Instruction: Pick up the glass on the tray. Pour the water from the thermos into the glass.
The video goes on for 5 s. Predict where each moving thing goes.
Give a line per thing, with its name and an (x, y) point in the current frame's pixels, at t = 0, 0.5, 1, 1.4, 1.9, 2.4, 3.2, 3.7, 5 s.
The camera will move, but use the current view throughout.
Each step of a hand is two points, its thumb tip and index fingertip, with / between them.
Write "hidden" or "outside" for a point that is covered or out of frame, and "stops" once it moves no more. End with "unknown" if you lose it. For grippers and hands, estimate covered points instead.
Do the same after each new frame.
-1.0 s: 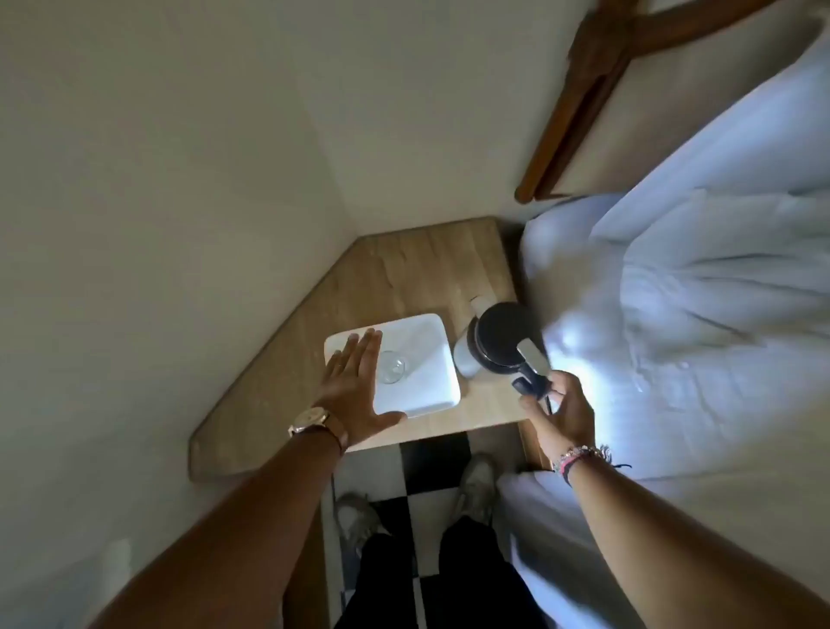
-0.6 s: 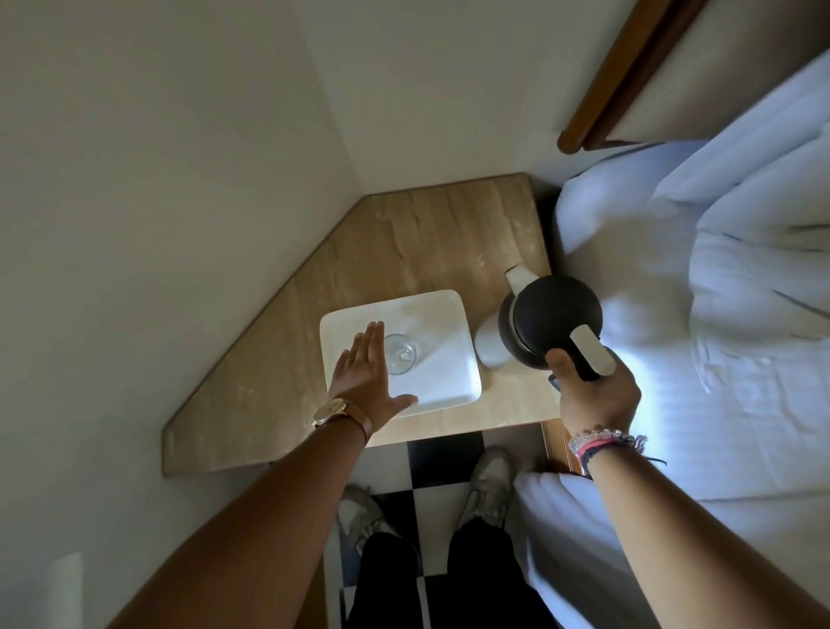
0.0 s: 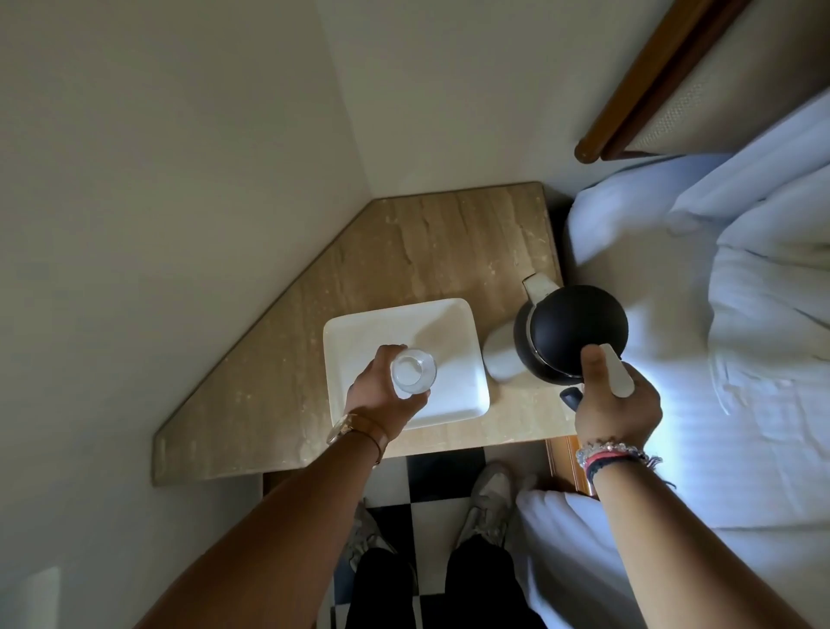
small clear drinking glass: (412, 371) (421, 366) (429, 323) hidden hidden hidden hidden hidden hidden
steel thermos with black lid: (554, 338) (562, 332) outside hidden hidden hidden hidden hidden hidden
left hand: (429, 392)/(407, 353) (437, 391)/(415, 340) (471, 370)/(429, 274) unknown
right hand: (586, 347)/(575, 370) (592, 322)/(618, 371) outside unknown

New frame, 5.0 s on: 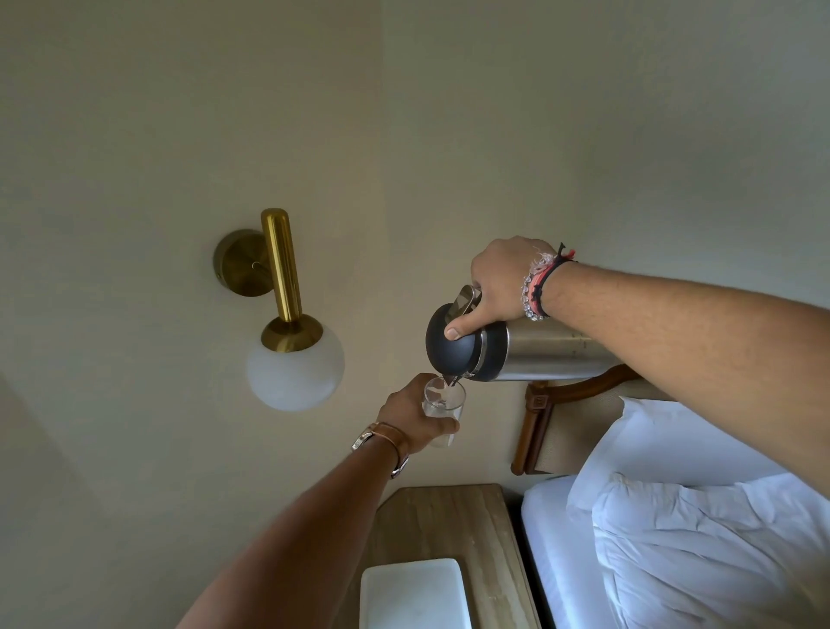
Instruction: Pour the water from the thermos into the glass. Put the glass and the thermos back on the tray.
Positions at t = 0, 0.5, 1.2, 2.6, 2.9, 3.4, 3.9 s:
small clear drinking glass: (442, 410) (445, 412) (448, 410) (422, 570) (417, 588) (418, 593) (419, 586)
steel thermos with black lid: (520, 346) (523, 346) (530, 352) (503, 543) (496, 557) (495, 562) (497, 566)
left hand: (459, 424)/(442, 382) (462, 427)/(444, 386) (466, 425)/(447, 385) (432, 593)/(425, 554) (425, 607)/(419, 571) (421, 614)/(421, 577) (432, 607)/(413, 562)
right hand: (441, 320)/(498, 306) (441, 338)/(502, 300) (451, 330)/(519, 298) (514, 532)/(533, 569) (506, 546)/(523, 589) (506, 560)/(514, 589) (510, 575)/(515, 592)

